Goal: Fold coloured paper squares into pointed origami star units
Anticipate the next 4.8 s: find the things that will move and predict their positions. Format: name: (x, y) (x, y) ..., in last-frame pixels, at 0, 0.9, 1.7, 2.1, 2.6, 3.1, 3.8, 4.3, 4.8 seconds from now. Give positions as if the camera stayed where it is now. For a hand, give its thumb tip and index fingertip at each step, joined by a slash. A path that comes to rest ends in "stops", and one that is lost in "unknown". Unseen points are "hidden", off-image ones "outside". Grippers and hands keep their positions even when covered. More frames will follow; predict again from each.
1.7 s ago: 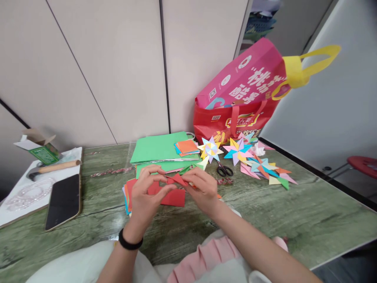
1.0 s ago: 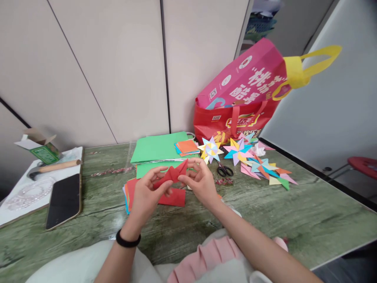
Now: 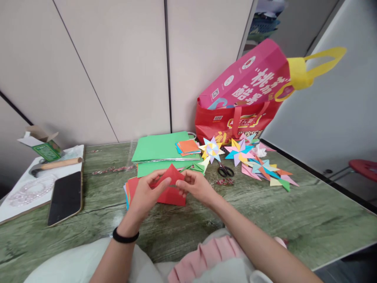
red origami paper unit: (171, 175) (174, 180) (170, 175) (171, 174) (171, 179) (170, 184) (169, 184) (166, 180) (172, 178)
left hand: (171, 179)/(173, 173) (171, 177)/(172, 179) (166, 177)/(159, 170) (165, 176)/(160, 173) (162, 175)/(160, 172) (162, 174)/(161, 175) (164, 173)/(161, 177) (160, 171)/(157, 173) (168, 175)/(166, 177)
right hand: (176, 182)/(179, 183) (176, 185)/(177, 174) (184, 178)/(177, 178) (187, 179)/(179, 178) (179, 179)/(180, 170) (182, 177)/(181, 171) (180, 179)/(180, 173) (179, 177)/(180, 170) (182, 173)/(179, 170)

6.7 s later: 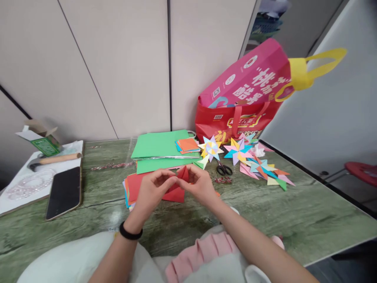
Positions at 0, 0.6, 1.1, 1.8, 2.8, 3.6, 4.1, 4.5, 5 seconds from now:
red origami paper unit: (181, 175) (172, 173) (174, 172) (171, 170) (176, 175) (175, 172) (175, 172) (176, 174) (176, 176)
left hand: (176, 177)/(175, 177) (172, 175)/(169, 173) (172, 176)/(173, 174) (169, 175)/(168, 174) (176, 177)/(176, 171) (172, 175)/(173, 169) (171, 176)/(173, 172) (174, 177)/(176, 175) (173, 175)/(174, 178)
right hand: (176, 180)/(179, 177) (177, 177)/(178, 169) (183, 173)/(178, 171) (180, 176)/(175, 170) (180, 174)/(181, 171) (177, 177)/(180, 172) (177, 177)/(178, 174) stops

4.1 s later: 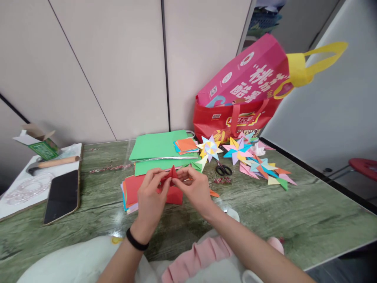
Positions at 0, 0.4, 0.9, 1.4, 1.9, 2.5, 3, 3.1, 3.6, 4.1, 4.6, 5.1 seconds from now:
red origami paper unit: (172, 174) (173, 176) (173, 178) (169, 185) (172, 186) (171, 195) (172, 182) (171, 181) (176, 176) (180, 173) (189, 169) hidden
left hand: (168, 179)/(171, 174) (171, 179)/(173, 178) (170, 178)/(171, 180) (171, 177)/(169, 177) (173, 180)/(174, 182) (174, 181)/(172, 182) (181, 186)/(179, 186) (181, 187)/(179, 186) (180, 186)/(180, 188) (173, 183)/(171, 180) (160, 197)/(170, 192) (167, 182)/(172, 184)
right hand: (175, 179)/(175, 176) (173, 180)/(173, 178) (174, 181)/(175, 177) (172, 181)/(173, 179) (175, 177)/(174, 177) (174, 179)/(175, 178) (176, 178)/(175, 173) (176, 181)/(174, 174) (176, 185)/(172, 179) (181, 176)/(178, 165) (193, 167)/(192, 164) (187, 165)/(183, 168)

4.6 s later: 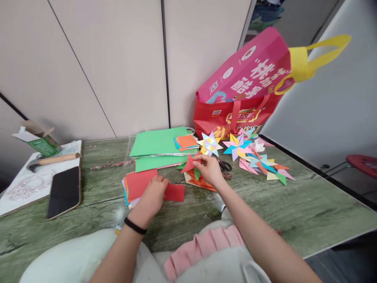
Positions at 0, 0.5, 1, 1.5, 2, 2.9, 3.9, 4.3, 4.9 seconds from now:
red creased paper square: (172, 193) (176, 183) (176, 166) (170, 169) (171, 172) (172, 163) (176, 166) stops
left hand: (160, 193)/(170, 188) (167, 178)/(172, 180) (155, 165)/(148, 156) (152, 160)/(166, 162) (170, 171)/(168, 166) (173, 173)/(174, 165) (174, 174)/(171, 165) (174, 175)/(171, 169) (172, 174)/(172, 170)
right hand: (193, 163)/(192, 160) (187, 161)/(184, 164) (180, 168)/(184, 169) (180, 170)/(182, 169) (186, 174)/(179, 179) (174, 174)/(176, 174) (177, 172)/(185, 173) stops

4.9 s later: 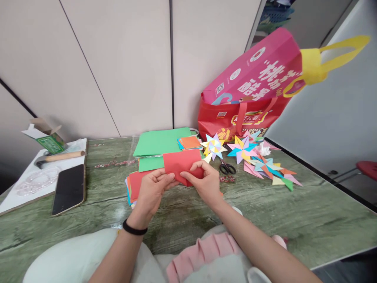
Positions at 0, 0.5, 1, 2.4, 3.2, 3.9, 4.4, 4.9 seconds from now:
red creased paper square: (183, 167) (182, 166) (183, 166) (180, 169) (180, 162) (175, 158) (172, 159) (180, 171)
left hand: (177, 175)/(176, 171) (176, 173)/(176, 171) (176, 173)/(177, 167) (178, 180)/(174, 185) (181, 175)/(180, 177) (176, 171)/(175, 172) (170, 169)/(165, 165) (176, 175)/(175, 171)
right hand: (183, 172)/(191, 173) (183, 172)/(191, 173) (183, 172)/(191, 171) (181, 177)/(189, 172) (181, 178)/(186, 171) (185, 173)/(196, 164) (184, 176)/(189, 167) (181, 176)/(192, 152)

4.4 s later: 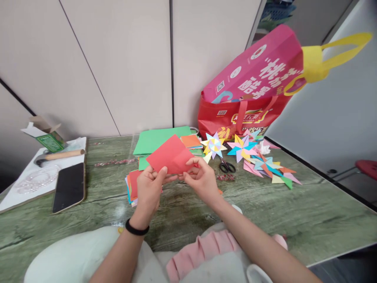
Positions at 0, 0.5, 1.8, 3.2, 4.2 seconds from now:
red creased paper square: (171, 157) (179, 169) (179, 187) (176, 189) (178, 191)
left hand: (169, 166)/(165, 163) (176, 173)/(175, 169) (172, 171)/(172, 176) (176, 174)/(175, 177) (179, 177)/(176, 182)
right hand: (184, 174)/(189, 165) (180, 174)/(192, 150) (182, 174)/(180, 168) (181, 174)/(175, 171) (180, 182)/(181, 174)

